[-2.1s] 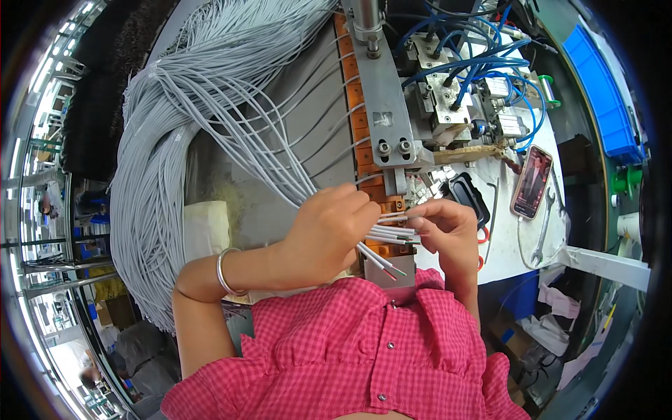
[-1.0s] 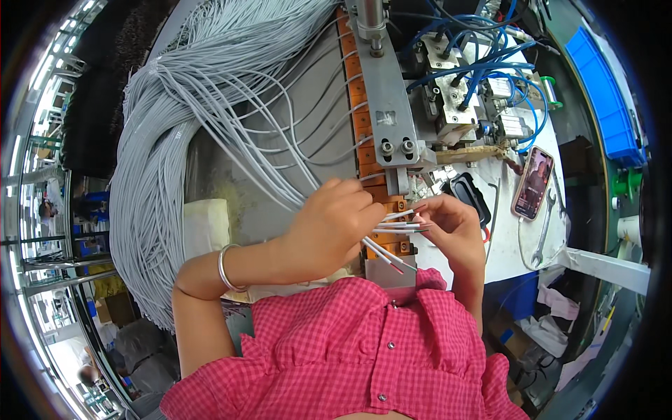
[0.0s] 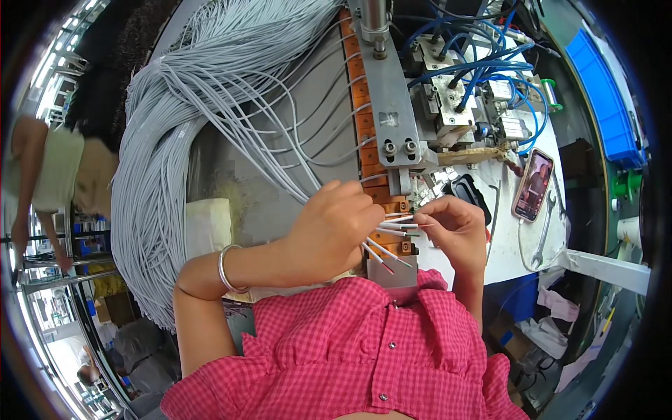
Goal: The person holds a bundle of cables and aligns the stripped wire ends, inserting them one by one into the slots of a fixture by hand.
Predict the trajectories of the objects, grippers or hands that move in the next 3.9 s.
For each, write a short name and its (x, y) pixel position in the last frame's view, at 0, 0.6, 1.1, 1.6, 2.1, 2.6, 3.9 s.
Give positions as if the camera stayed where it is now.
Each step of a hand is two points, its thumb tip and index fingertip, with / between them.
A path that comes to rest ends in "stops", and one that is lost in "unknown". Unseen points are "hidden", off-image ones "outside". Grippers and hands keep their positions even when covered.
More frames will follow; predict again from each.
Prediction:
right hand: (417, 222)/(420, 219) (418, 205)/(423, 210) (416, 209)/(419, 207) (416, 213)/(415, 208) (414, 222)/(418, 219) (416, 206)/(419, 213) (415, 206)/(417, 214)

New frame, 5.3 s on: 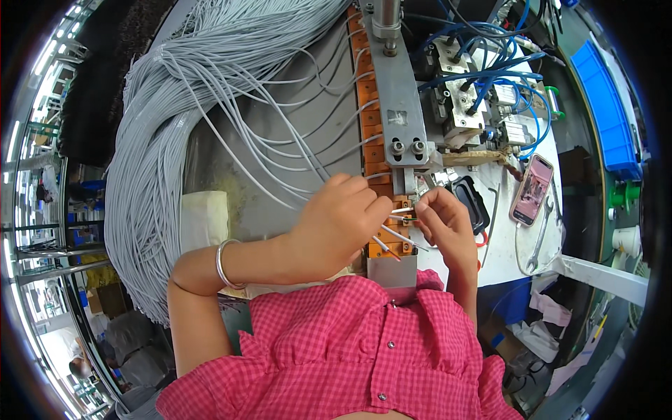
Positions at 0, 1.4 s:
handful of grey cables with stripped ends: (304, 181) (269, 173)
left hand: (359, 227)/(374, 223) (342, 323)/(389, 261)
right hand: (418, 206)/(421, 211) (429, 242)/(429, 237)

